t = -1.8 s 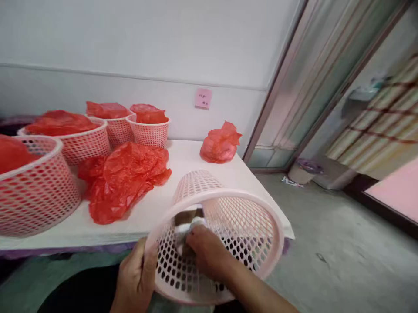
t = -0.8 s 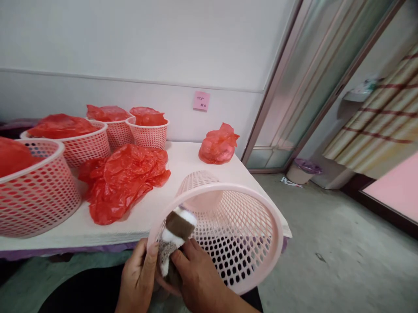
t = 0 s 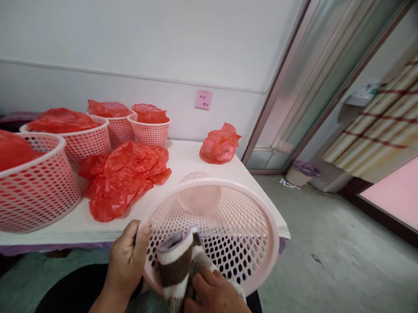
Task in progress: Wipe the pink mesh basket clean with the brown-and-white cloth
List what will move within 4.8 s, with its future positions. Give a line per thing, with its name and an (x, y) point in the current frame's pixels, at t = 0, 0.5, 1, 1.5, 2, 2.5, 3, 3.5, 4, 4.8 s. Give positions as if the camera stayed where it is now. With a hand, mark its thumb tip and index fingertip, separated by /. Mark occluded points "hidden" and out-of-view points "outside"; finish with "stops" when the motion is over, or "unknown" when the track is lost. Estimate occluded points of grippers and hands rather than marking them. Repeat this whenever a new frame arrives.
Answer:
pink mesh basket: (209, 235) (208, 229) (213, 236) (218, 237) (218, 234) (219, 231) (216, 239) (214, 234) (217, 227) (215, 235)
brown-and-white cloth: (180, 263) (180, 252) (180, 230) (195, 226) (184, 254) (178, 240) (197, 223) (187, 252) (182, 226) (186, 264)
left hand: (148, 227)/(142, 242) (155, 221)/(146, 238) (153, 238)/(151, 254) (164, 242)/(165, 246) (165, 218)/(158, 234) (162, 235)/(161, 250) (161, 243)/(163, 249) (165, 211)/(156, 227) (167, 241)/(169, 250) (155, 223)/(151, 237)
right hand: (182, 297)/(190, 300) (184, 278)/(176, 269) (182, 256)/(177, 247) (203, 241)/(198, 241) (186, 284)/(181, 271) (174, 282)/(165, 247) (201, 231)/(197, 231) (191, 286)/(185, 267) (177, 264)/(173, 247) (193, 301)/(199, 299)

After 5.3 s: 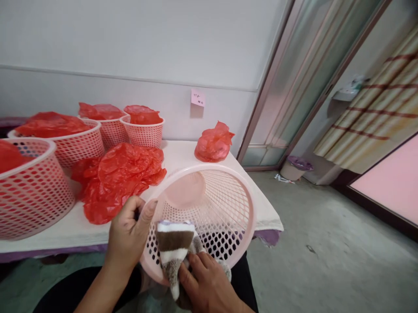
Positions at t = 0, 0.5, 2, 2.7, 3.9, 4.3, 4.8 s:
pink mesh basket: (198, 222) (208, 226) (213, 228) (215, 229) (217, 228) (219, 232) (212, 229)
brown-and-white cloth: (176, 248) (180, 229) (179, 241) (199, 222) (190, 224) (197, 223) (182, 242)
left hand: (155, 203)/(145, 219) (156, 228)/(153, 244) (158, 238)/(161, 249) (169, 235)/(169, 244) (167, 237)/(168, 249) (169, 231)/(168, 242) (167, 201)/(158, 216)
right hand: (184, 279)/(177, 260) (184, 254)/(180, 247) (181, 271)/(172, 258) (203, 222)/(199, 217) (195, 240)/(189, 236) (205, 242)/(200, 241) (184, 287)/(177, 259)

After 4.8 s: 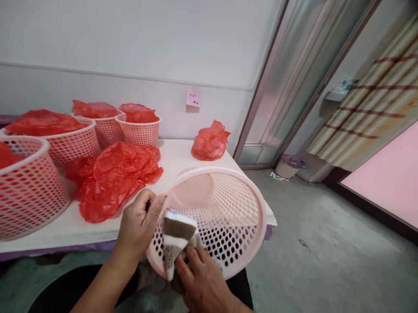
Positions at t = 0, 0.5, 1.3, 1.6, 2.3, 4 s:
brown-and-white cloth: (178, 237) (179, 225) (189, 219) (191, 245) (173, 238) (197, 211)
left hand: (163, 197)/(154, 212) (158, 225)/(156, 240) (165, 223)/(160, 238) (152, 205)/(145, 220) (149, 224)/(144, 240) (160, 234)/(157, 247)
right hand: (180, 280)/(173, 253) (184, 253)/(177, 245) (200, 237)/(195, 235) (200, 279)/(196, 268) (182, 267)/(171, 256) (197, 201)/(196, 197)

